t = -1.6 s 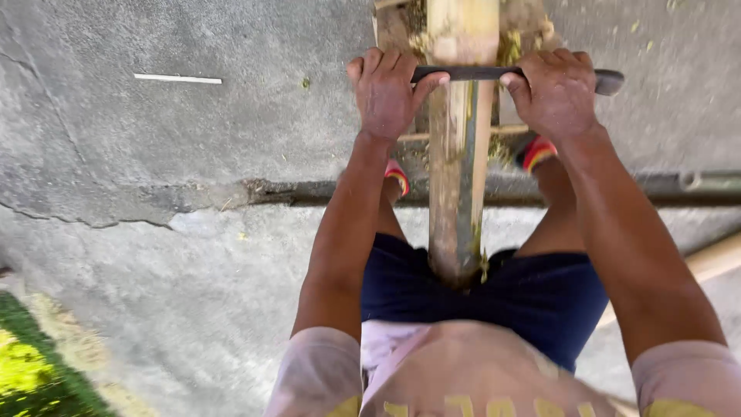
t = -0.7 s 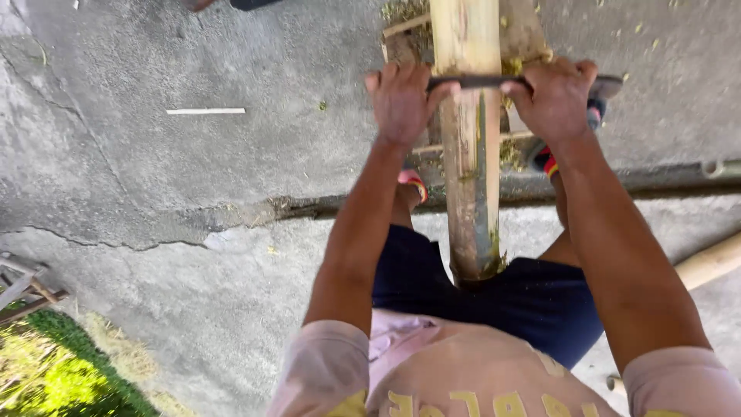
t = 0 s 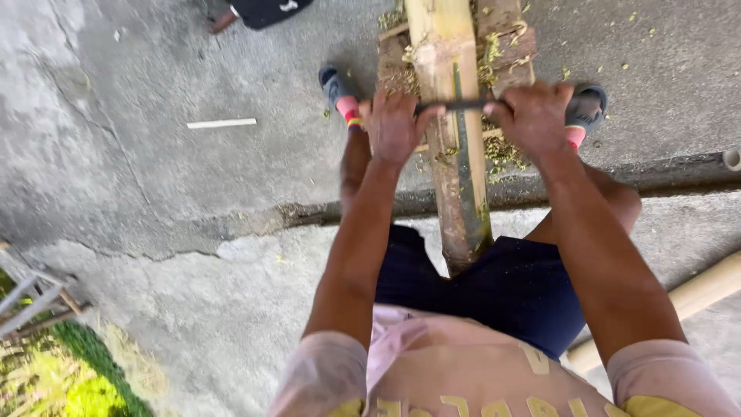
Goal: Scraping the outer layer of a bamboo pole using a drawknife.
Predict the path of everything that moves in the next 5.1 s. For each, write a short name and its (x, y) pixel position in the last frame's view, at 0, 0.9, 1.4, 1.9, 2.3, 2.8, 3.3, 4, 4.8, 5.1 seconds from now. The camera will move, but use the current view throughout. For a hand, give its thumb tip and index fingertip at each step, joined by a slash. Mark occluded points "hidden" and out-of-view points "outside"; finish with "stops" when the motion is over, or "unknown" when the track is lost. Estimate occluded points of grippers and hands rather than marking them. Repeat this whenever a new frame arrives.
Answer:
dark metal drawknife blade: (477, 104) (473, 165) (472, 74) (473, 99) (480, 145) (479, 88) (474, 72) (482, 159) (477, 68) (472, 85)
left hand: (444, 107)/(416, 105) (447, 169)/(419, 168) (444, 84)/(411, 77) (445, 107)/(412, 104) (453, 152)/(423, 148) (447, 96)/(419, 86) (451, 76)/(423, 57) (458, 165)/(431, 164) (447, 73)/(419, 59) (450, 87)/(423, 74)
right hand: (487, 110)/(508, 116) (488, 162)/(508, 169) (492, 88)/(510, 87) (487, 106)/(507, 107) (488, 149)/(512, 153) (495, 97)/(507, 99) (497, 86)/(507, 82) (497, 163)/(515, 171) (500, 79)/(512, 72) (491, 96)/(501, 94)

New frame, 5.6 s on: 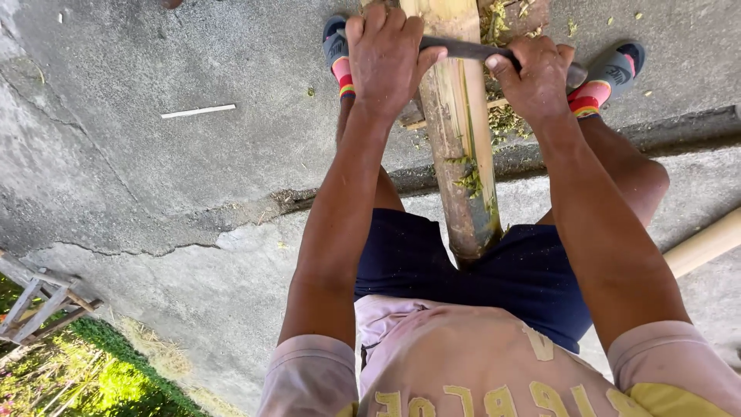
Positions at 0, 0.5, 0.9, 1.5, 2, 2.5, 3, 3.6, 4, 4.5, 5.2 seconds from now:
dark metal drawknife blade: (468, 50) (470, 107) (472, 173) (474, 76) (485, 110) (480, 137) (477, 55) (472, 142) (480, 68) (481, 118) (482, 96)
left hand: (445, 52)/(415, 33) (446, 112)/(416, 102) (443, 181)/(415, 182) (449, 86)/(414, 78) (453, 123)/(423, 118) (463, 147)/(436, 137) (442, 70)/(410, 58) (458, 154)/(430, 146) (438, 87)/(409, 80) (444, 132)/(417, 127) (446, 113)/(418, 107)
right hand: (490, 59)/(505, 64) (485, 112)/(506, 121) (486, 172)/(504, 172) (500, 81)/(521, 92) (504, 111)/(523, 120) (501, 142)/(515, 152) (502, 66)/(523, 69) (505, 146)/(525, 155) (513, 72)/(534, 82) (510, 112)/(534, 123) (524, 95)/(539, 110)

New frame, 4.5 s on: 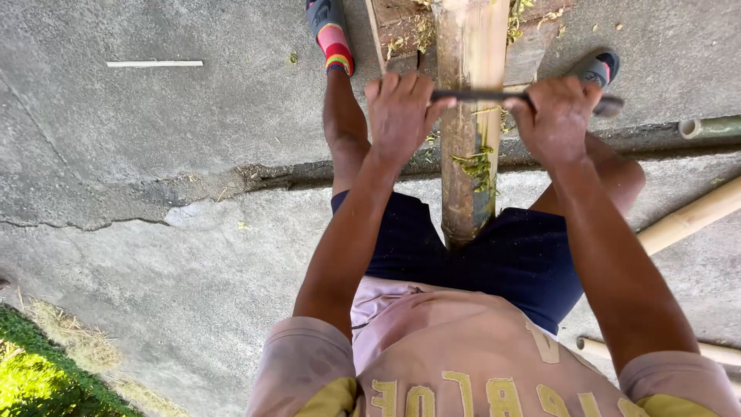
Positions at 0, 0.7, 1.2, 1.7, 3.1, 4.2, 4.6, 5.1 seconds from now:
dark metal drawknife blade: (489, 96) (495, 73) (496, 82) (494, 113) (501, 70) (510, 17) (500, 103) (498, 190)
left hand: (456, 103)/(427, 97) (464, 80)/(432, 74) (466, 90)/(442, 77) (455, 119)/(431, 111) (466, 78)/(439, 69) unknown
right hand: (513, 96)/(532, 110) (530, 80)/(542, 97) (517, 93)/(537, 106) (518, 116)/(534, 130) (538, 76)/(547, 92) (550, 29)/(559, 37) (519, 116)/(545, 128) (515, 188)/(538, 197)

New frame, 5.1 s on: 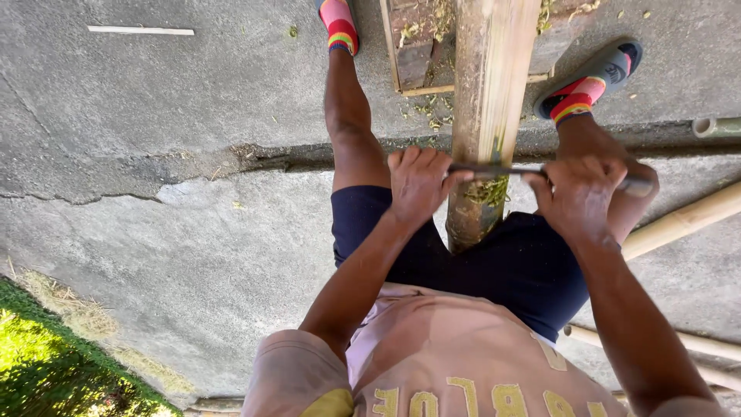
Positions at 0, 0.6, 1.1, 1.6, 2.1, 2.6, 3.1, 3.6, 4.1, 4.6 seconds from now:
dark metal drawknife blade: (512, 171) (527, 38) (505, 176) (524, 35) (504, 182) (528, 25) (513, 102) (522, 47) (513, 61) (515, 49)
left hand: (472, 170)/(445, 160) (482, 49)/(446, 35) (462, 181)/(434, 174) (485, 41)/(456, 21) (468, 181)/(439, 178) (489, 34)/(456, 19) (447, 104)/(432, 72) (440, 21)/(421, 22) (425, 33)/(417, 30) (431, 6)/(426, 11)
right hand: (528, 171)/(552, 181) (554, 49)/(575, 66) (516, 179)/(537, 186) (546, 50)/(564, 64) (513, 178)/(532, 183) (551, 45)/(564, 48) (535, 113)/(552, 93) (583, 37)/(586, 63) (580, 52)/(581, 83) (575, 56)/(575, 86)

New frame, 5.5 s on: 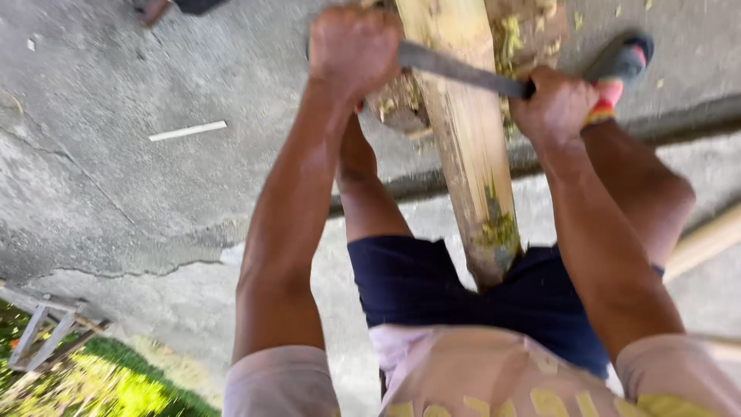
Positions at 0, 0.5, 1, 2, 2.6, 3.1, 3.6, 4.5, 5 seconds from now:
dark metal drawknife blade: (470, 74) (466, 85) (462, 68) (467, 41) (466, 61) (465, 74) (466, 69) (459, 41) (463, 85)
left hand: (390, 37)/(381, 41) (377, 34)/(370, 42) (381, 19)/(382, 22) (379, 36)/(379, 47) (374, 38)/(379, 34) (373, 36)/(371, 32) (379, 41)/(385, 30) (373, 28)/(378, 18) (373, 38)/(369, 40)
right hand: (526, 78)/(528, 83) (519, 85)/(526, 91) (511, 82)/(517, 90) (509, 78)/(518, 75) (527, 77)/(530, 84) (530, 80)/(535, 93) (523, 84)/(525, 86) (520, 61)/(523, 56) (512, 91)/(518, 88)

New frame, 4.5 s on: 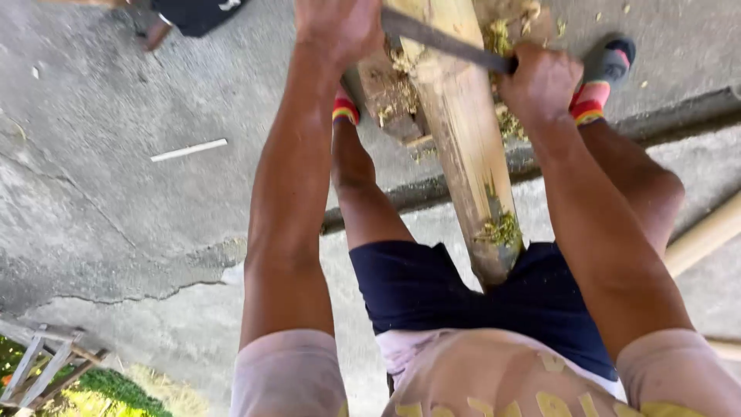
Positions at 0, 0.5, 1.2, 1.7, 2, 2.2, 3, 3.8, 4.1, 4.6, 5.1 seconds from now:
dark metal drawknife blade: (452, 45) (457, 86) (456, 79) (447, 65) (444, 75) (446, 71) (451, 22) (450, 41) (455, 52) (459, 54) (456, 46)
left hand: (369, 35)/(373, 25) (369, 45)/(365, 47) (368, 42)/(365, 47) (371, 37)/(367, 28) (379, 61)/(361, 69) (368, 54)/(360, 65) (414, 41)/(374, 16) (425, 29)/(386, 11) (436, 24)/(392, 14) (429, 36)/(390, 26) (429, 29)/(386, 16)
right hand: (511, 62)/(514, 58) (505, 91)/(510, 88) (505, 99)/(509, 98) (504, 85)/(506, 80) (501, 89)/(504, 81) (507, 84)/(509, 85) (478, 56)/(514, 68) (478, 47)/(509, 68) (483, 55)/(505, 73) (483, 60)/(508, 81) (484, 51)/(515, 73)

